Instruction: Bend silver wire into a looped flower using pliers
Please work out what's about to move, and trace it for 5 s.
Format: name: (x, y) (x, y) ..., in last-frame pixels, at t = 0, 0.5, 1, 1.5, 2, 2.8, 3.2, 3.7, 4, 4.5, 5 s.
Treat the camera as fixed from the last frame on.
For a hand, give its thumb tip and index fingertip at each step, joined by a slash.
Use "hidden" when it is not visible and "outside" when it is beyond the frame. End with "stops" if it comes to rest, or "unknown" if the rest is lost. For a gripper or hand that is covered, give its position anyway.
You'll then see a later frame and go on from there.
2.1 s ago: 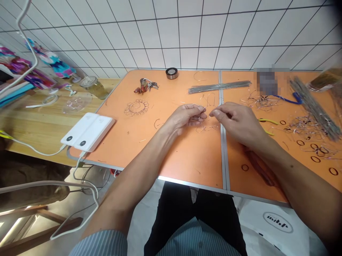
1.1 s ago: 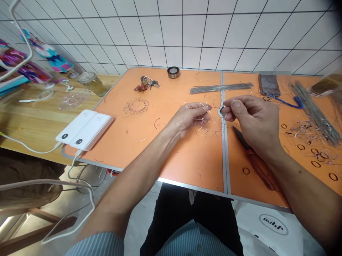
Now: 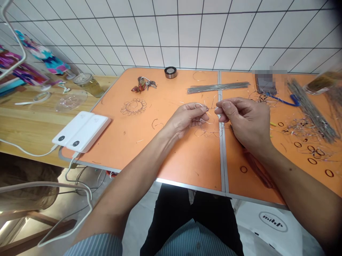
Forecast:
left hand: (210, 106)/(205, 112) (209, 105)/(205, 112) (208, 103)/(205, 111) (209, 96)/(206, 111) (208, 97)/(205, 111) (209, 96)/(205, 110) (210, 94)/(205, 110) (209, 99)/(206, 111) (212, 106)/(205, 115) (211, 108)/(206, 114) (209, 107)/(205, 113)
right hand: (220, 101)/(216, 107) (220, 103)/(215, 107) (220, 102)/(215, 108) (221, 102)/(215, 109) (222, 107)/(214, 112) (223, 104)/(214, 107) (221, 103)/(213, 107) (221, 106)/(212, 109) (221, 106)/(212, 110) (219, 108)/(213, 107) (222, 110)/(214, 103)

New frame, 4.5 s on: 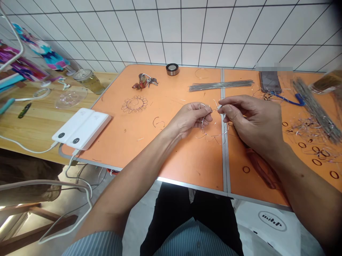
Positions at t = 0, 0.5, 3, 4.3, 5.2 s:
silver wire ring with petal loops and loose ends: (213, 123) (214, 123) (211, 128) (209, 137) (209, 137)
yellow-handled needle-nose pliers: hidden hidden (287, 115) (239, 115) (239, 117)
left hand: (214, 106)/(209, 113) (212, 106)/(208, 112) (211, 108)/(209, 113) (217, 118)/(212, 123) (214, 121)/(213, 124)
right hand: (223, 107)/(217, 105) (226, 108)/(218, 101) (272, 117)/(263, 121) (258, 92)/(258, 117) (264, 99)/(255, 115)

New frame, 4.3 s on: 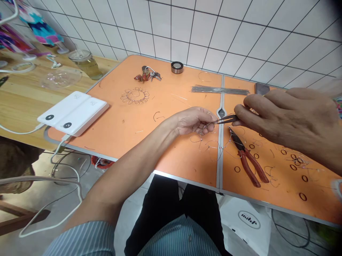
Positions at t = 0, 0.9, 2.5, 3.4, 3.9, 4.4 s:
silver wire ring with petal loops and loose ends: (209, 136) (209, 136) (210, 135) (216, 137) (212, 132) (210, 130)
yellow-handled needle-nose pliers: (239, 118) (239, 120) (239, 120) (251, 120) (260, 120) (234, 103)
left hand: (218, 119)/(214, 123) (215, 122)/(214, 124) (213, 122)/(214, 122) (229, 116)/(215, 121) (218, 115)/(210, 119) (215, 111)/(213, 116)
right hand: (260, 99)/(255, 122) (263, 106)/(252, 120) (243, 116)/(252, 125) unknown

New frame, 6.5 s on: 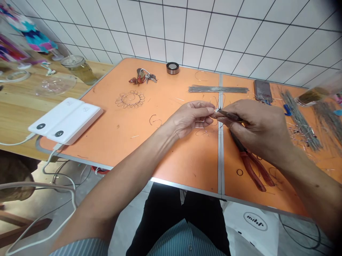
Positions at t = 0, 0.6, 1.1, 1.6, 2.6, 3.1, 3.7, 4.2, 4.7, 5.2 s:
yellow-handled needle-nose pliers: (237, 119) (258, 111) (253, 101) (238, 119) (234, 122) (228, 121) (229, 124) (224, 145) (220, 162) (223, 165)
left hand: (216, 109)/(211, 108) (213, 106)/(206, 107) (215, 106)/(208, 107) (215, 104)/(206, 105) (207, 117)/(208, 111) (214, 108)/(205, 113) (217, 107)/(206, 116) (217, 103)/(203, 113) (215, 104)/(203, 113) (217, 106)/(204, 115)
right hand: (224, 116)/(216, 122) (240, 106)/(229, 105) (236, 104)/(237, 101) (223, 117)/(235, 129) (221, 124)/(232, 131) (216, 122)/(228, 129) (215, 126)/(219, 129) unknown

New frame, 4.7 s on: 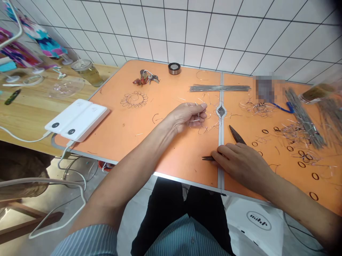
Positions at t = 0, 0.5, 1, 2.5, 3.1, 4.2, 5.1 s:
silver wire ring with petal loops and loose ends: (205, 119) (206, 121) (207, 122) (211, 127) (212, 128) (211, 124) (211, 123)
left hand: (214, 102)/(202, 111) (216, 104)/(204, 113) (218, 106)/(204, 115) (215, 109)/(206, 117) (217, 111)/(207, 119) (217, 106)/(206, 115) (214, 106)/(207, 115)
right hand: (217, 157)/(217, 161) (221, 118)/(220, 122) (214, 122)/(215, 127) (220, 117)/(213, 120) (225, 119)/(221, 123) (227, 110)/(218, 120) (221, 110)/(214, 109)

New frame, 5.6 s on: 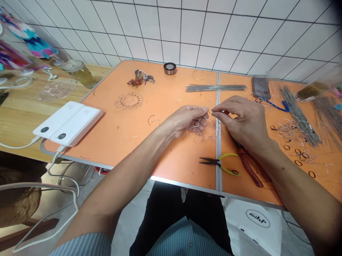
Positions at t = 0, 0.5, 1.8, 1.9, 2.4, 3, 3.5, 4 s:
yellow-handled needle-nose pliers: (220, 162) (220, 162) (220, 162) (220, 162) (220, 162) (220, 162) (223, 162) (239, 132)
left hand: (210, 107)/(206, 117) (204, 110)/(204, 105) (203, 111)/(203, 112) (203, 111)/(204, 112) (207, 110)/(206, 112) (204, 109)/(205, 112) (201, 107)/(203, 110) (201, 107)/(202, 110)
right hand: (215, 110)/(210, 113) (212, 112)/(210, 112) (208, 114)/(209, 113) (207, 115)/(209, 112) (208, 114)/(207, 114) (231, 151)/(228, 149) (219, 166)/(220, 164) (230, 131)/(229, 132)

